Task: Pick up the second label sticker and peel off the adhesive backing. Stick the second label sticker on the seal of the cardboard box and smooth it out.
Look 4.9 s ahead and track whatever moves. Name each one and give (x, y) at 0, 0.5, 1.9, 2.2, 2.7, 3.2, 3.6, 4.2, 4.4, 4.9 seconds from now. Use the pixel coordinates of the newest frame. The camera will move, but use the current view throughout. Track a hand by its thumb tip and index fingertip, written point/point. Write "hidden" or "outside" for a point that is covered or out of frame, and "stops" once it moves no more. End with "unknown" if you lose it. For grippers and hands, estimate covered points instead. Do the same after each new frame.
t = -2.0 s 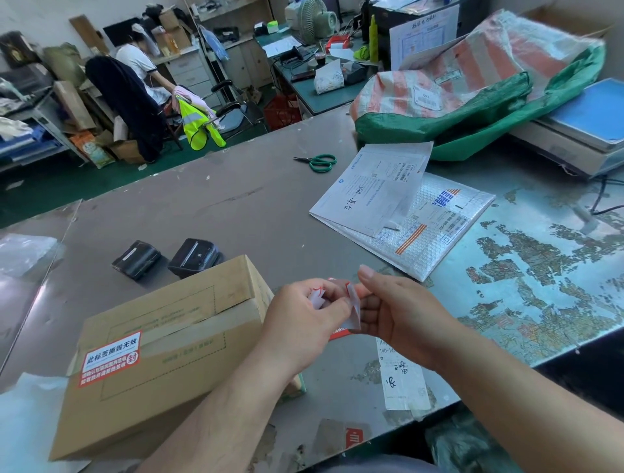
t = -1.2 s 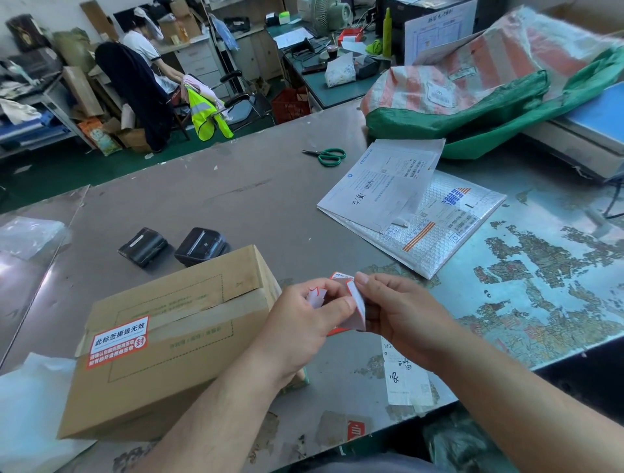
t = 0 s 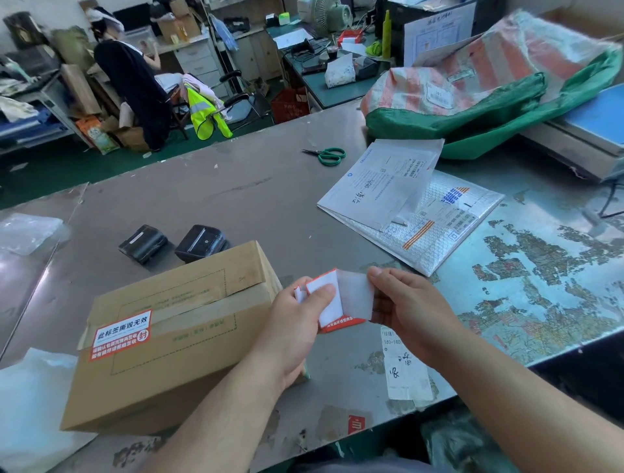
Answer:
red and white label sticker: (355, 295) (363, 280) (179, 289) (137, 297) (55, 289) (138, 271) (165, 303) (161, 309) (164, 308) (170, 309)
bunch of white sticker backing papers: (300, 294) (254, 290) (131, 332) (89, 340) (13, 336) (35, 332) hidden hidden hidden hidden
left hand: (336, 288)/(335, 292) (279, 294)/(272, 289) (160, 312)/(158, 306) (106, 318)/(113, 316) (48, 303)/(54, 303) (40, 315)/(70, 302) (43, 318)/(76, 310) (124, 327)/(126, 307) (135, 328)/(141, 299) (144, 326)/(151, 295)
right hand: (365, 269)/(362, 289) (386, 259)/(383, 270) (201, 272)/(197, 277) (160, 272)/(150, 283) (77, 301)/(80, 319) (165, 270)/(149, 283) (186, 287)/(177, 303) (190, 290)/(192, 307) stops

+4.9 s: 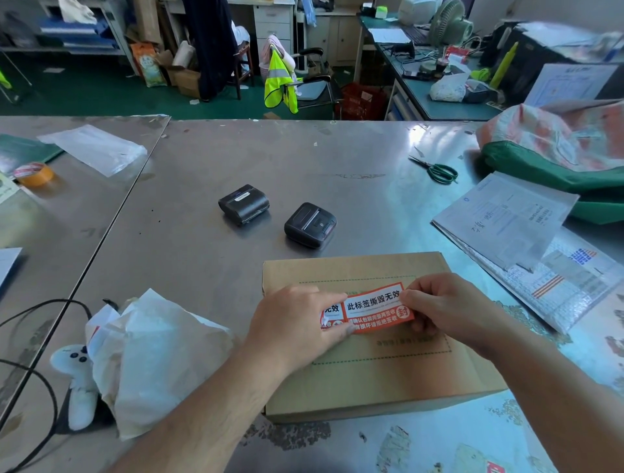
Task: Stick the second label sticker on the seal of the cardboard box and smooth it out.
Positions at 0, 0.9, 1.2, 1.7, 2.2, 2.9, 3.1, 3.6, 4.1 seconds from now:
red and white label sticker: (377, 308) (377, 312) (376, 313) (373, 316) (374, 316) (374, 317) (372, 316) (367, 323) (366, 322)
bunch of white sticker backing papers: hidden hidden hidden hidden (326, 315) (314, 306) stops
left hand: (356, 321)/(349, 284) (365, 313)/(344, 293) (356, 306)/(342, 296) (348, 306)/(341, 302) (336, 303)/(336, 292) (319, 293)/(322, 287) (318, 292)/(321, 288) stops
right hand: (404, 297)/(406, 316) (389, 301)/(413, 321) (389, 301)/(415, 319) (393, 318)/(425, 315) (393, 294)/(422, 314) (393, 294)/(427, 309) (379, 314)/(410, 307) (342, 296)/(374, 264) (337, 298)/(371, 260)

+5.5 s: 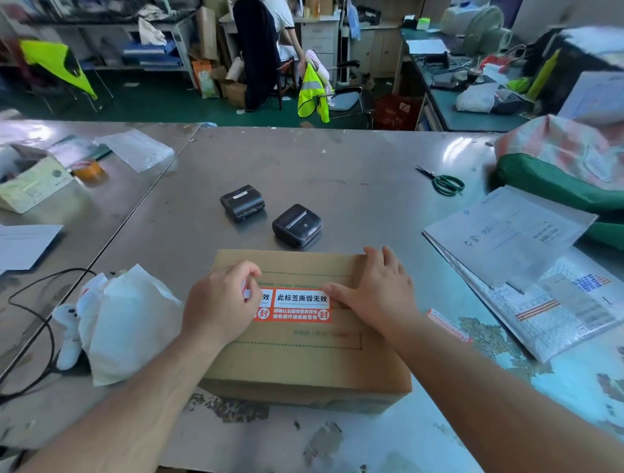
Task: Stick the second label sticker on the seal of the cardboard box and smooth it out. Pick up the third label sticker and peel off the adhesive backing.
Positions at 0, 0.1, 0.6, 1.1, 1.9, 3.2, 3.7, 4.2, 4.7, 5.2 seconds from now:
red and white label sticker: hidden hidden (461, 323) (459, 327) (455, 334) (451, 313) (450, 325) (438, 327) (433, 326) (444, 324)
bunch of white sticker backing papers: (247, 293) (247, 290) (357, 308) (376, 311) (375, 313) (377, 316) (378, 316) (378, 319) (381, 309) (387, 309)
left hand: (249, 281)/(253, 277) (249, 281)/(252, 276) (375, 303)/(370, 290) (386, 307)/(387, 298) (384, 308)/(385, 299) (389, 308)/(389, 302) (392, 309)/(392, 303) (390, 307)/(395, 305) (410, 307)/(406, 308) (419, 303)/(412, 309)
right hand: (323, 284)/(367, 247) (333, 301)/(374, 253) (451, 313)/(453, 304) (484, 341)/(485, 362) (463, 342)/(468, 350) (468, 336)/(471, 337) (458, 349)/(455, 330) (458, 327)/(454, 319) (447, 322)/(453, 314) (452, 321)/(467, 314)

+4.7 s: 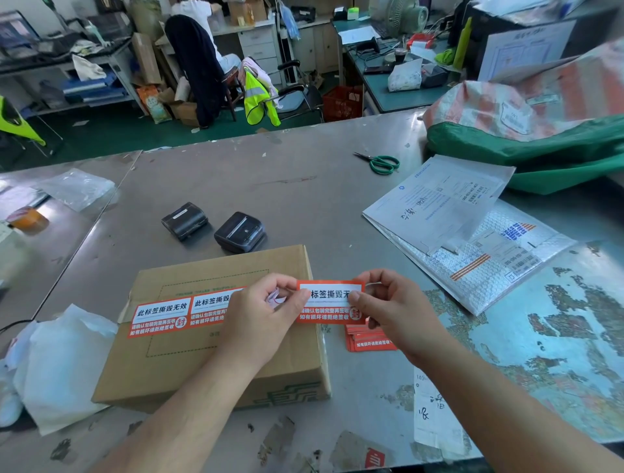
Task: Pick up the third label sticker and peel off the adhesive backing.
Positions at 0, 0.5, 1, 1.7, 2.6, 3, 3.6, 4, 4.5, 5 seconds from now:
red and white label sticker: (331, 302) (336, 298) (346, 295) (328, 286) (333, 287) (335, 289) (338, 293) (344, 291) (343, 288) (355, 285)
bunch of white sticker backing papers: (277, 297) (280, 295) (285, 302) (283, 290) (294, 291) (298, 293) (297, 295) (296, 296) (302, 295) (316, 288)
left hand: (306, 290)/(301, 291) (310, 284)/(305, 291) (321, 291)/(320, 303) (318, 276)/(325, 288) (325, 272)/(344, 292) (331, 280)/(346, 290) (341, 279)/(343, 283) (333, 293)/(337, 289) (336, 292)/(344, 289) (351, 283)/(356, 280)
right hand: (350, 296)/(354, 288) (349, 295)/(359, 285) (359, 284)/(366, 275) (354, 293)/(331, 285) (364, 284)/(335, 279) (364, 287)/(335, 279) (362, 291)/(333, 281) (380, 279)/(341, 280) (371, 286)/(343, 283) (383, 272)/(347, 266)

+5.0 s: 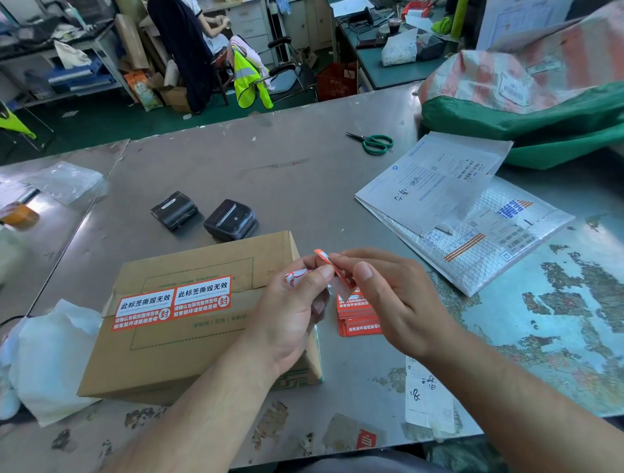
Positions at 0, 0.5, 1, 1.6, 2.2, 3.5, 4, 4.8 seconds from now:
red and white label sticker: (334, 272) (351, 267) (353, 272) (348, 271) (346, 275) (357, 297) (307, 282) (256, 251)
bunch of white sticker backing papers: (295, 277) (310, 271) (316, 269) (320, 272) (315, 274) (321, 301) (227, 290) (100, 291)
left hand: (331, 270)/(337, 267) (343, 268)/(346, 267) (350, 265)/(356, 267) (351, 264)/(361, 267) (352, 263)/(356, 271) (353, 300)/(348, 311) (262, 288)/(260, 293) (102, 267)/(93, 272)
right hand: (361, 258)/(326, 253) (379, 243)/(343, 255) (385, 238)/(346, 258) (382, 253)/(343, 266) (384, 253)/(337, 268) (353, 273)/(341, 293) (317, 257)/(324, 273) (267, 240)/(257, 237)

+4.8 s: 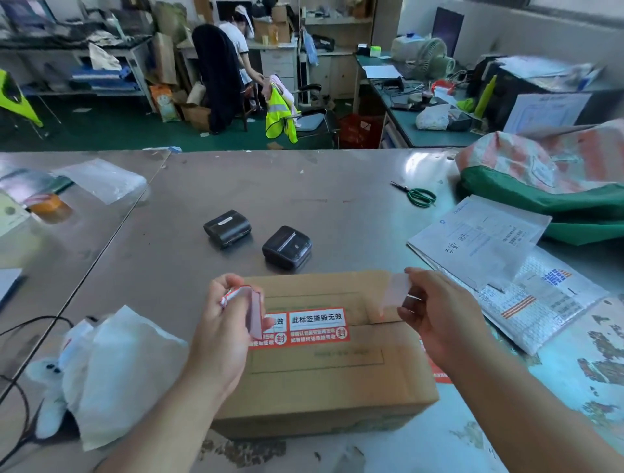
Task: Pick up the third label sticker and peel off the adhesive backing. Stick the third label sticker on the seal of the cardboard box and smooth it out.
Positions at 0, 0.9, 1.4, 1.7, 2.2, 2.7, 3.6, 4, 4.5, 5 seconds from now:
red and white label sticker: (397, 290) (318, 334) (280, 290) (293, 290) (365, 293) (381, 318) (377, 320) stops
bunch of white sticker backing papers: (249, 309) (280, 339) (231, 320) (245, 319) (263, 308) (312, 318) hidden hidden hidden hidden
left hand: (248, 284)/(248, 288) (305, 334)/(292, 321) (264, 293)/(263, 303) (277, 294)/(286, 298) (277, 290)/(293, 287) (337, 320)/(332, 305) (342, 322)/(339, 304) (355, 322)/(349, 297) stops
right hand: (407, 280)/(402, 276) (334, 289)/(331, 311) (312, 309)/(308, 327) (320, 300)/(317, 323) (393, 293)/(391, 312) (406, 310)/(411, 329) (400, 311)/(408, 329) (399, 311)/(408, 329) (391, 305)/(412, 326) (384, 311)/(414, 325)

